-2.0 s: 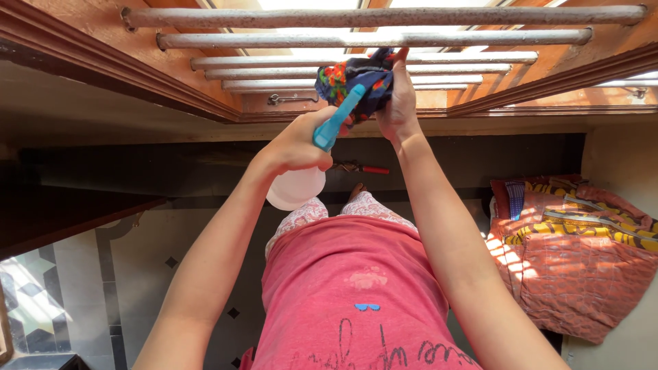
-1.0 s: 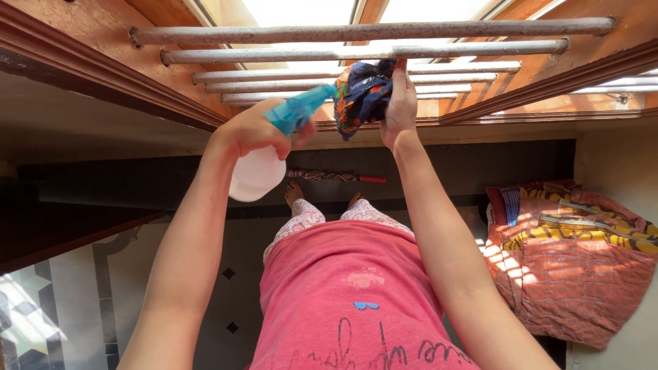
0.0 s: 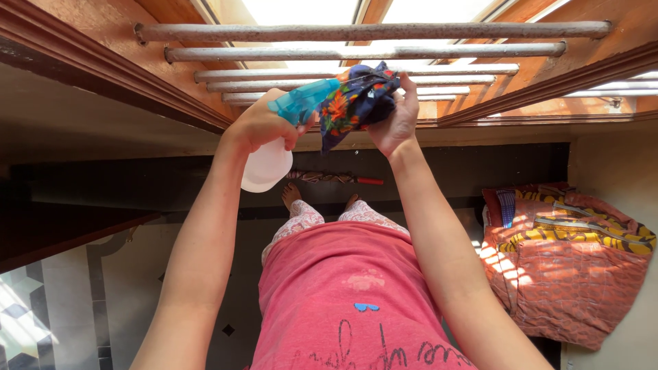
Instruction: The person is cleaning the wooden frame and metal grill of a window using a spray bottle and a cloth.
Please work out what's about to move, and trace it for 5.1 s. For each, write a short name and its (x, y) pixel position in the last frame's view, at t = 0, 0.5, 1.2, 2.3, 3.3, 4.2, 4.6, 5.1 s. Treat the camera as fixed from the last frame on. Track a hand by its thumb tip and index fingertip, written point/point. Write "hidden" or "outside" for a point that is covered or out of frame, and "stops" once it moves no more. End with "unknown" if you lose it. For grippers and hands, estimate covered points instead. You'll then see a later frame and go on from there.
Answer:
white spray bottle with blue nozzle: (280, 139) (285, 144) (283, 140) (260, 144) (263, 134) (277, 158) (270, 160) (264, 142)
navy floral cloth: (357, 101) (361, 102) (361, 103) (343, 61) (344, 64) (301, 76) (281, 75) (250, 66)
left hand: (294, 144)/(308, 128) (296, 151)/(314, 133) (299, 144)/(314, 128) (275, 138)/(274, 95) (281, 125)/(266, 79) (286, 142)/(272, 122) (276, 139)/(271, 127) (273, 142)/(262, 115)
right hand: (408, 70)/(367, 67) (397, 73)/(369, 69) (400, 67)/(371, 66) (330, 61)/(338, 47) (302, 51)/(302, 35) (227, 65)/(219, 36) (208, 52)/(190, 18) (259, 49)/(256, 34)

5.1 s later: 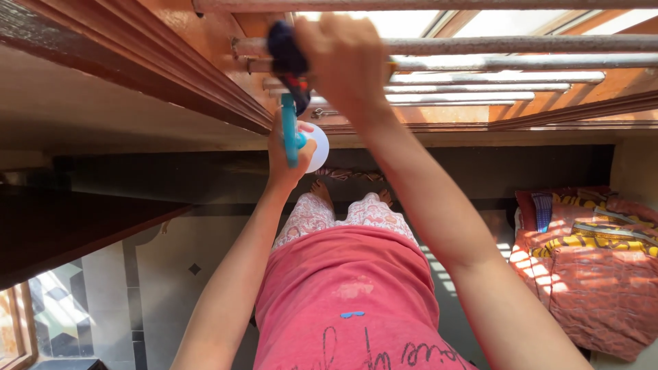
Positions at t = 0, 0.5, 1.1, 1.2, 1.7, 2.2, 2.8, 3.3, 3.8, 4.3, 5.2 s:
white spray bottle with blue nozzle: (299, 140) (334, 131) (388, 125) (395, 125) (393, 120) (332, 126) (296, 135) (292, 141) (302, 136) (271, 138) (271, 138)
navy floral cloth: (298, 64) (446, 68) (533, 41) (540, 42) (502, 53) (407, 65) (352, 81) (334, 68) (367, 68) (281, 75) (281, 73)
left hand: (308, 140)/(299, 112) (339, 129)/(340, 88) (394, 124)/(399, 84) (400, 124)/(406, 83) (400, 116)/(401, 76) (337, 122)/(332, 86) (314, 118)/(296, 87) (301, 137)/(287, 94) (310, 128)/(284, 95) (279, 124)/(250, 102) (277, 127)/(250, 102)
right hand: (308, 46)/(308, 30) (384, 54)/(403, 25) (565, 53)/(578, 23) (586, 49)/(596, 22) (560, 26)/(559, 45) (337, 68)/(335, 49) (292, 87)/(285, 65) (279, 71)/(281, 48) (334, 74)/(332, 52) (259, 91)/(236, 56) (249, 72)/(235, 33)

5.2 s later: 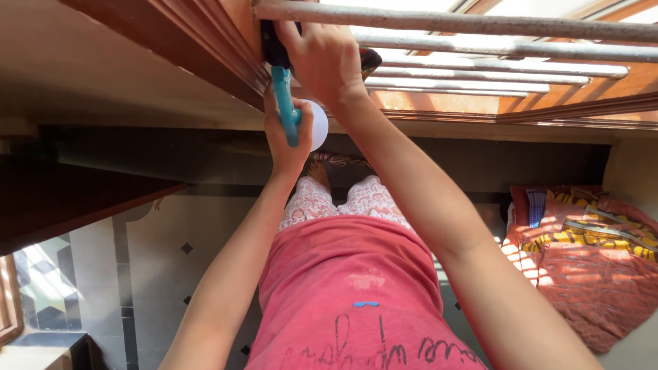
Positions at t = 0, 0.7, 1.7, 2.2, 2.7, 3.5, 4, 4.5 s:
white spray bottle with blue nozzle: (300, 118) (305, 118) (358, 107) (380, 111) (411, 107) (402, 114) (423, 116) (464, 118)
navy floral cloth: (319, 49) (330, 48) (408, 55) (448, 68) (516, 70) (506, 54) (490, 57) (567, 55)
left hand: (307, 108)/(281, 79) (316, 104)/(288, 74) (369, 91)/(350, 51) (390, 95)/(380, 58) (422, 86)/(414, 62) (415, 89)/(405, 79) (439, 96)/(435, 83) (480, 95)/(476, 82)
right hand: (285, 47)/(275, 4) (288, 66)/(295, 11) (391, 59)/(395, 31) (414, 60)/(420, 37) (482, 58)/(484, 43) (479, 54)/(485, 43) (468, 58)/(475, 36) (550, 56)/(561, 37)

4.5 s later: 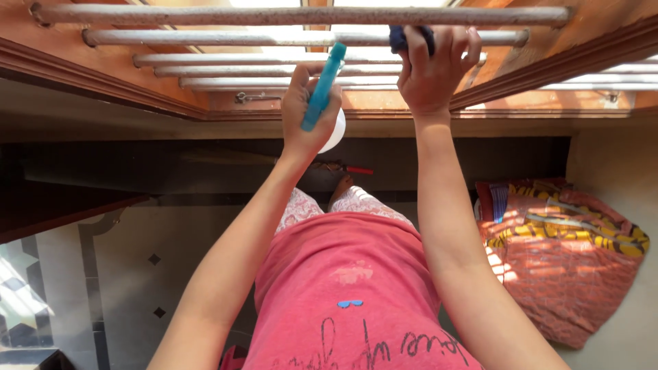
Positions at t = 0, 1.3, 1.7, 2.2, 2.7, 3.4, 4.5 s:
white spray bottle with blue nozzle: (325, 108) (274, 110) (213, 115) (190, 120) (181, 132) (172, 126) (194, 141)
navy floral cloth: (419, 41) (384, 38) (282, 63) (255, 67) (188, 68) (202, 64) (268, 72)
left hand: (336, 83)/(328, 71) (284, 90)/(273, 75) (214, 92)/(198, 72) (188, 99)/(175, 76) (179, 115)/(166, 94) (171, 109)/(154, 86) (194, 119)/(190, 97)
right hand: (405, 42)/(410, 23) (352, 26)/(364, 8) (242, 54)/(226, 28) (234, 67)/(219, 50) (175, 84)/(148, 53) (159, 60)/(137, 27) (253, 60)/(256, 58)

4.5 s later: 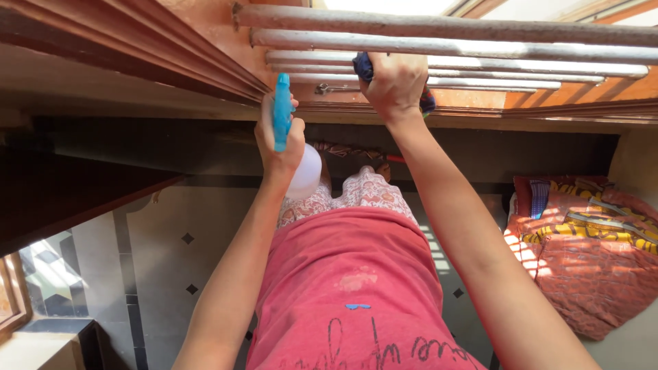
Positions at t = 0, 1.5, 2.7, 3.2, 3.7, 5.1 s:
white spray bottle with blue nozzle: (292, 144) (289, 154) (290, 144) (284, 143) (289, 143) (319, 146)
navy floral cloth: (378, 74) (272, 67) (303, 63) (313, 73) (285, 68) (450, 73)
left hand: (294, 120)/(291, 98) (286, 130)/(272, 105) (292, 126)/(282, 101) (286, 123)/(277, 96) (293, 124)/(284, 96) (329, 124)/(326, 95)
right hand: (363, 61)/(369, 59) (274, 70)/(270, 39) (288, 59)/(288, 46) (290, 84)/(279, 64) (298, 64)/(282, 36) (435, 74)/(445, 59)

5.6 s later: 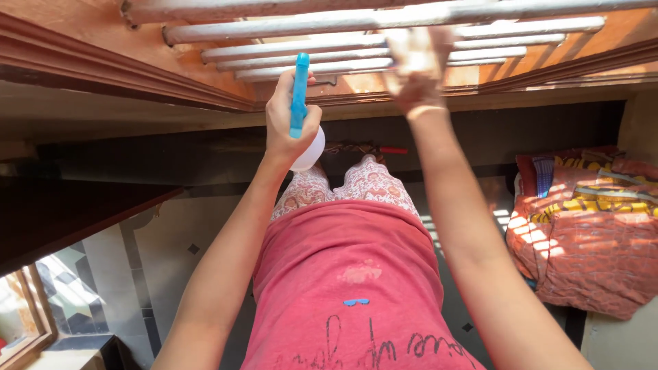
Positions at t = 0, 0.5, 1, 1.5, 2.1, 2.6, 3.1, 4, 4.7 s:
white spray bottle with blue nozzle: (303, 121) (360, 116) (386, 114) (386, 118) (384, 119) (368, 125) (358, 123) (350, 113) (307, 131)
navy floral cloth: (463, 52) (526, 59) (465, 65) (458, 81) (417, 67) (416, 64) (379, 56) (397, 62) (437, 55)
left hand: (312, 104)/(310, 73) (367, 99)/(367, 68) (392, 98)/(394, 71) (390, 102)/(392, 74) (391, 106)/(394, 75) (390, 96)/(386, 82) (379, 91)/(373, 89) (374, 99)/(359, 73) (330, 110)/(320, 89)
right hand: (399, 53)/(390, 32) (501, 28)/(515, 18) (507, 48)/(495, 39) (504, 64)/(492, 44) (490, 29)/(473, 23) (473, 28)/(455, 24) (424, 29)/(393, 23) (419, 40)/(416, 33) (392, 37)/(400, 19)

